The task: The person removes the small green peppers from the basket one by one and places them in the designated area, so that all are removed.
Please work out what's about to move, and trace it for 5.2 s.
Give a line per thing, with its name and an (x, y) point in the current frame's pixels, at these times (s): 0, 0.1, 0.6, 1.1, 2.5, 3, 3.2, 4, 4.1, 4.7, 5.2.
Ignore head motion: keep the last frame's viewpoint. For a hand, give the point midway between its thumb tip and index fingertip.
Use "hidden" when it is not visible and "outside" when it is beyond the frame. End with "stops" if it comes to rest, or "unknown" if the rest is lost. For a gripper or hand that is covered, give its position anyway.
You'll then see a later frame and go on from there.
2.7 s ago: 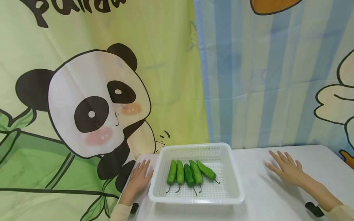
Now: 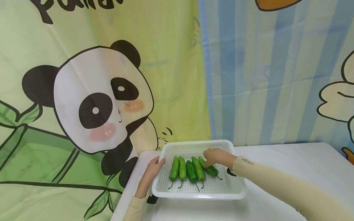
green pepper: (210, 169) (210, 169) (211, 168) (212, 165) (217, 155) (227, 151) (232, 151) (249, 152) (250, 153) (252, 164) (252, 167)
right hand: (206, 165) (205, 166) (205, 165) (206, 164) (213, 154) (224, 147) (229, 147) (246, 149) (247, 150) (250, 161) (251, 164)

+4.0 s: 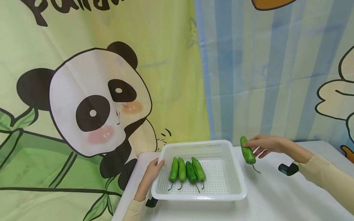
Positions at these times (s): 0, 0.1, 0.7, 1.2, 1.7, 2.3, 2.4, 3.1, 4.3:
green pepper: (248, 152) (249, 153) (251, 164) (251, 167) stops
right hand: (245, 149) (247, 150) (250, 161) (250, 164) (252, 164) (255, 163) (255, 163) (254, 150) (232, 142)

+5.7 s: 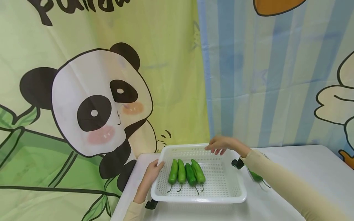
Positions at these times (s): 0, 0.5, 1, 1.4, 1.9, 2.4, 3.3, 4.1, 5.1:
green pepper: (199, 171) (199, 171) (199, 171) (199, 172) (199, 172) (201, 168) (207, 155) (220, 148) (254, 153)
right hand: (206, 151) (201, 161) (197, 170) (197, 171) (197, 172) (199, 168) (204, 154) (217, 147) (251, 153)

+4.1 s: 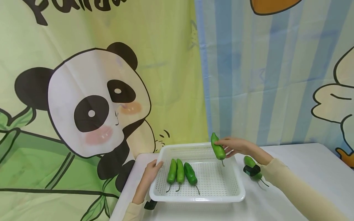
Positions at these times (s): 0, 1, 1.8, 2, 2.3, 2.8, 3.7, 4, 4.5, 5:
green pepper: (218, 147) (252, 153) (264, 168) stops
right hand: (215, 146) (250, 152) (263, 166) (262, 166) (261, 165) (262, 165) (260, 157) (255, 154) (240, 153) (225, 156)

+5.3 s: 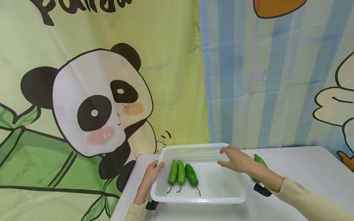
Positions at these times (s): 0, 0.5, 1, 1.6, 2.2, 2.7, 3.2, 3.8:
right hand: (218, 161) (206, 162) (198, 165) (191, 168) (187, 171) (189, 173) (189, 170) (192, 169)

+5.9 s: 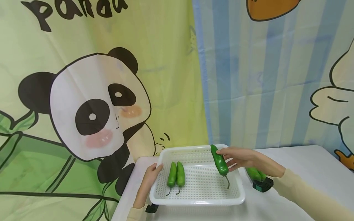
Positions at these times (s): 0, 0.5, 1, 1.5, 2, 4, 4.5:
dark green pepper: (220, 161) (233, 162) (245, 164) (263, 164) (274, 169) (274, 174) (274, 174)
right hand: (217, 157) (229, 157) (243, 160) (261, 159) (273, 164) (272, 164) (256, 157)

